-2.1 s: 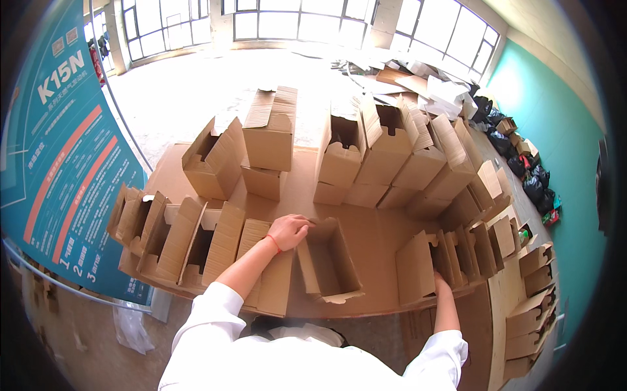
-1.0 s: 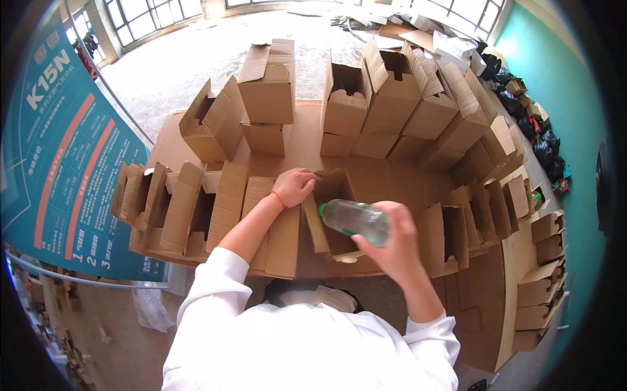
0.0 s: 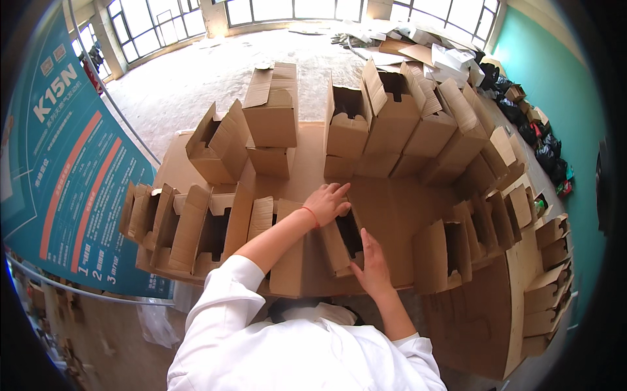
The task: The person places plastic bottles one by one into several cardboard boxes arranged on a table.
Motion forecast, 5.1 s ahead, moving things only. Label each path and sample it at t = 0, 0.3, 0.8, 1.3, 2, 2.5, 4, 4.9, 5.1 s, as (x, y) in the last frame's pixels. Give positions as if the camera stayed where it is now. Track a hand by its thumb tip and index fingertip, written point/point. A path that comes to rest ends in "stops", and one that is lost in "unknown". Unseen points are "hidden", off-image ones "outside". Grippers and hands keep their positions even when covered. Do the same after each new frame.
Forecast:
small cardboard box: (341, 237) (342, 237) (327, 251) (327, 254) (339, 249) stops
small cardboard box: (443, 256) (443, 256) (443, 256) (438, 250) (374, 246) (378, 247) (381, 240) stops
left hand: (347, 203)/(346, 186) (348, 209)/(346, 192) (346, 222)/(337, 209) (344, 221)/(338, 207) (363, 204)/(355, 206) (347, 209)/(358, 205) (347, 228)/(358, 214) stops
right hand: (352, 264)/(364, 230) (354, 267)/(355, 244) (333, 275)/(341, 255) (424, 264)/(429, 267) (362, 273)/(367, 269) (376, 295)/(376, 281) (465, 252)/(464, 251) (459, 248)/(460, 247) (465, 223)/(472, 215)

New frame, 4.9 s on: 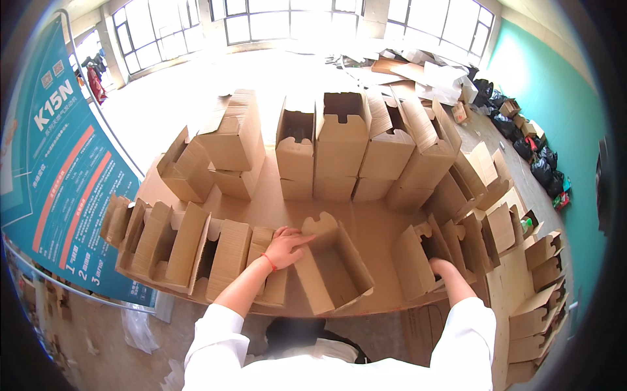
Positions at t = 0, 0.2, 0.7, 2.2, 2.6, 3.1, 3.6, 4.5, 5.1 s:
small cardboard box: (333, 264) (333, 264) (333, 264) (339, 271) (341, 275) (308, 278) stops
small cardboard box: (419, 259) (423, 253) (420, 263) (420, 263) (420, 263) (420, 263) (362, 267) (369, 262) (378, 253)
left hand: (299, 251)/(313, 237) (299, 251)/(312, 236) (304, 254)/(314, 237) (336, 239)/(336, 223) (340, 241)/(338, 230) (332, 240)/(328, 238) (339, 229)/(343, 225) (340, 247)/(349, 229) (332, 221)/(332, 215)
right hand: (431, 274)/(433, 272) (434, 249)/(442, 239) (442, 265)/(459, 235) (346, 292)/(356, 273) (365, 289)/(361, 285) (404, 270)/(419, 257) (344, 287)/(346, 282) (345, 285)/(348, 282) (364, 281)/(361, 266)

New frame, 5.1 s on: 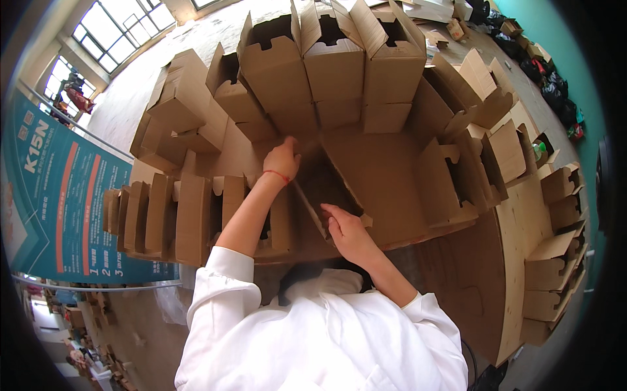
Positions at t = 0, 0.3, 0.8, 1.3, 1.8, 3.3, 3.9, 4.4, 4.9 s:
small cardboard box: (328, 188) (330, 185) (328, 185) (331, 196) (332, 197) (333, 204) (331, 204) (333, 201) (333, 196)
clear bottle with green cap: hidden hidden hidden hidden hidden (422, 168) (330, 207) (332, 201) (332, 201)
left hand: (295, 156)/(295, 150) (291, 165)/(301, 151) (299, 175)/(293, 152) (298, 182)/(297, 175) (304, 178)/(303, 170) (304, 181)/(305, 174) (305, 181)/(307, 167) (305, 180)/(295, 150) (320, 160)/(322, 150)
right hand: (327, 222)/(324, 203) (337, 225)/(345, 191) (359, 201)/(368, 178) (441, 175)/(440, 168) (444, 196)/(451, 194) (461, 180)/(472, 171) (336, 244)/(336, 238) (349, 254)/(347, 234) (344, 224)/(369, 191)

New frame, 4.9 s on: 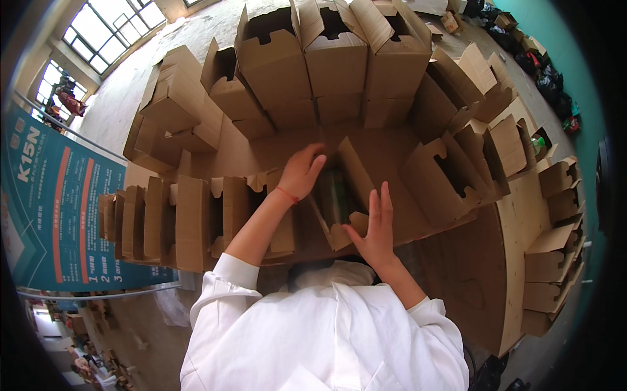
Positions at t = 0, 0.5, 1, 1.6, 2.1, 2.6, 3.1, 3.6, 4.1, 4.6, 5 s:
small cardboard box: (338, 195) (339, 197) (338, 204) (313, 219) (303, 199) stops
small cardboard box: (444, 181) (444, 181) (444, 181) (444, 181) (386, 206) (381, 206) (378, 201) (373, 198) (378, 194) stops
left hand: (323, 158)/(323, 147) (330, 156)/(331, 153) (337, 164)/(336, 148) (344, 177)/(340, 177) (376, 171)/(375, 165) (360, 196)/(353, 188) (341, 200)/(343, 160) (340, 192)/(340, 153) (342, 185)/(344, 153) (343, 185)/(346, 160) (348, 185)/(349, 164)
right hand: (349, 223)/(375, 190) (366, 214)/(378, 192) (354, 222)/(360, 198) (438, 189)/(457, 171) (357, 202)/(363, 207) (367, 225)/(369, 228) (383, 241)/(413, 211) (377, 244)/(400, 207) (482, 182)/(491, 174) (472, 188)/(471, 179) (471, 188)/(470, 180)

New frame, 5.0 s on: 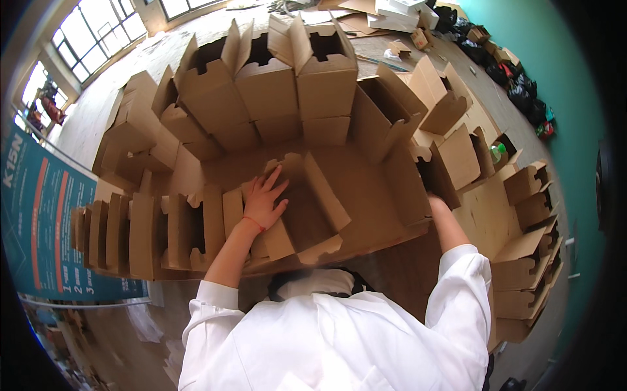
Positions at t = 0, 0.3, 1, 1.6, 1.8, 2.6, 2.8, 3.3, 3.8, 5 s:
small cardboard box: (419, 184) (419, 184) (408, 178) (417, 227) (416, 227) (418, 221) (411, 216) stops
clear bottle with green cap: hidden hidden (412, 179) (420, 231) (420, 231) (420, 231) (410, 232) (431, 184) (363, 194) (305, 209)
right hand: (424, 201)/(424, 194) (424, 212)/(424, 203) (417, 195)/(435, 170) (422, 193)/(423, 184) (427, 194)/(422, 187) (420, 249)/(425, 220) (412, 255)/(416, 212) (430, 178)/(433, 170) (408, 214)/(408, 175) (314, 241)/(324, 208)

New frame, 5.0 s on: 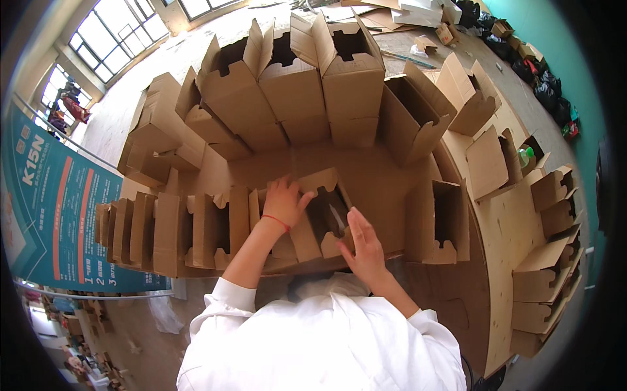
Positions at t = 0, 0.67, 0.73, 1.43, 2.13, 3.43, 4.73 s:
small cardboard box: (323, 217) (329, 220) (329, 220) (332, 219) (326, 221) (352, 212) (331, 217)
small cardboard box: (439, 221) (439, 221) (439, 221) (445, 190) (443, 187) (441, 186) (445, 198)
left hand: (310, 194)/(302, 183) (341, 206)/(333, 175) (340, 206)/(331, 174) (341, 203)/(333, 173) (335, 204)/(328, 174) (448, 231)/(444, 229) (347, 238)/(339, 223)
right hand: (340, 245)/(351, 213) (373, 244)/(381, 224) (426, 241)/(444, 226) (472, 200)/(473, 198) (462, 206)/(464, 197) (462, 194)/(462, 180) (360, 257)/(345, 240)

